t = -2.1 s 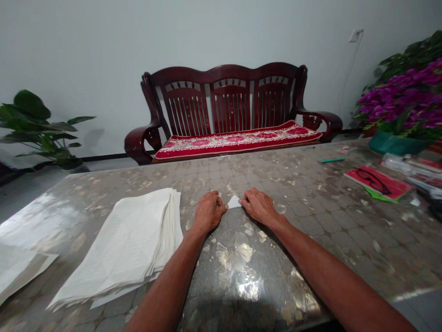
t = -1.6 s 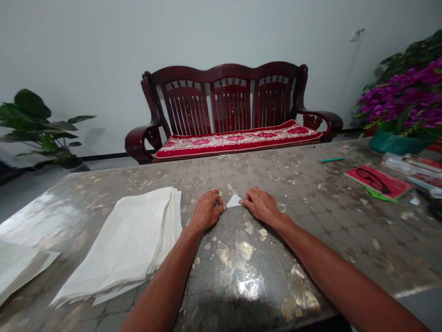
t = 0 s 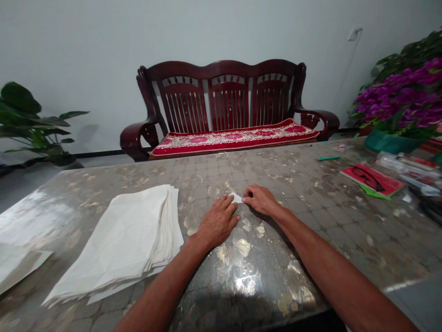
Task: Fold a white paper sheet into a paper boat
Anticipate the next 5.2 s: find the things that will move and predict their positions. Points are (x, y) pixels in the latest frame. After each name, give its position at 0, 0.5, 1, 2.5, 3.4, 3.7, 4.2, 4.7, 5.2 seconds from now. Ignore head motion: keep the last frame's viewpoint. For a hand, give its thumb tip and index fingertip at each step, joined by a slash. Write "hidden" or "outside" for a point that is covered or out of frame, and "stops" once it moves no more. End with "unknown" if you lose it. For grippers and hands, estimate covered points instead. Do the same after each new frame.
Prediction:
left hand: (237, 217)/(238, 207) (238, 214)/(239, 205) (237, 218)/(236, 204) (224, 213)/(225, 199) (226, 211)/(231, 208) (227, 211)/(232, 209) (226, 212)/(232, 209) (226, 209)/(228, 207) (228, 204)/(230, 197)
right hand: (244, 199)/(245, 199) (247, 200)/(244, 199) (247, 201)/(244, 199) (245, 202)/(242, 199) (245, 204)/(242, 203) (251, 202)/(242, 202) (252, 204)/(242, 202) (243, 200)/(241, 200) (242, 198)/(241, 198)

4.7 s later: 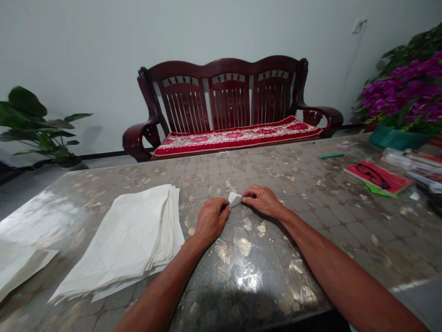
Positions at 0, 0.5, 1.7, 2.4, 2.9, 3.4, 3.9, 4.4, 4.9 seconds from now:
left hand: (227, 208)/(229, 206) (229, 203)/(231, 196) (226, 204)/(229, 202) (224, 202)/(226, 202) (224, 204)/(226, 205) (223, 204)/(226, 204) (224, 203)/(226, 204) (222, 201)/(223, 203) (226, 203)/(226, 200)

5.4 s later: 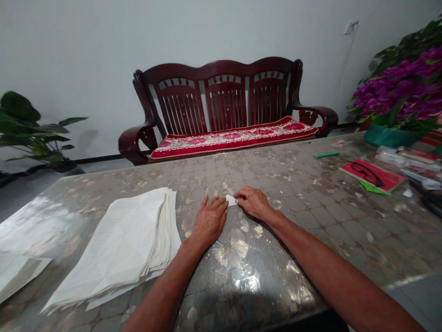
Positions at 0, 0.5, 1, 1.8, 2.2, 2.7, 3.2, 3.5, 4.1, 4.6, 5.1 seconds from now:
left hand: (225, 211)/(230, 204) (230, 214)/(233, 204) (229, 214)/(232, 205) (226, 197)/(230, 189) (227, 195)/(228, 192) (227, 195)/(227, 196) (224, 203)/(227, 194) (220, 207)/(223, 197) (217, 208)/(224, 199) (221, 208)/(223, 202) (218, 208)/(221, 204)

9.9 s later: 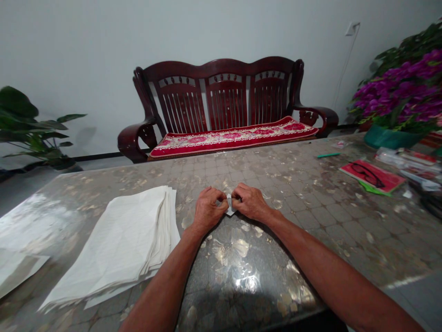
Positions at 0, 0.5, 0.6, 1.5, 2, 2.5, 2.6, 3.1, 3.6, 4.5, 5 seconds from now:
right hand: (235, 199)/(233, 200) (237, 199)/(235, 200) (237, 199)/(235, 200) (236, 199)/(234, 200) (236, 199)/(236, 201) (238, 198)/(237, 200) (238, 197)/(237, 200) (242, 195)/(240, 197) (246, 195)/(245, 196) (245, 201)/(240, 202) (244, 203)/(242, 205)

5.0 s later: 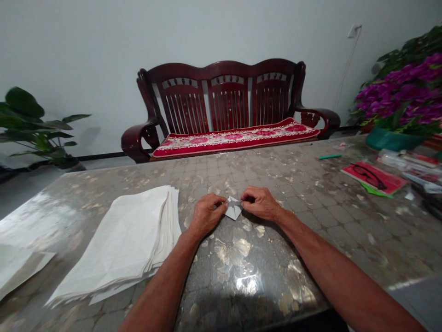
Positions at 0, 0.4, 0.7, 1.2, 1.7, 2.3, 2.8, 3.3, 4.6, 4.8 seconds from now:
folded white paper: (233, 208) (232, 207) (232, 203) stops
left hand: (225, 204)/(227, 203) (219, 204)/(219, 205) (214, 205)/(215, 205) (213, 206)/(212, 207) (217, 204)/(216, 205) (224, 203)/(222, 193) (223, 207)/(222, 199) (217, 205)/(216, 206) (214, 202)/(214, 202) (214, 202)/(213, 197)
right hand: (246, 203)/(244, 205) (249, 200)/(248, 201) (253, 196)/(252, 197) (256, 195)/(255, 195) (252, 196)/(251, 196) (245, 200)/(245, 194) (246, 204)/(243, 198) (249, 198)/(249, 201) (251, 196)/(248, 191) (250, 197)/(247, 184)

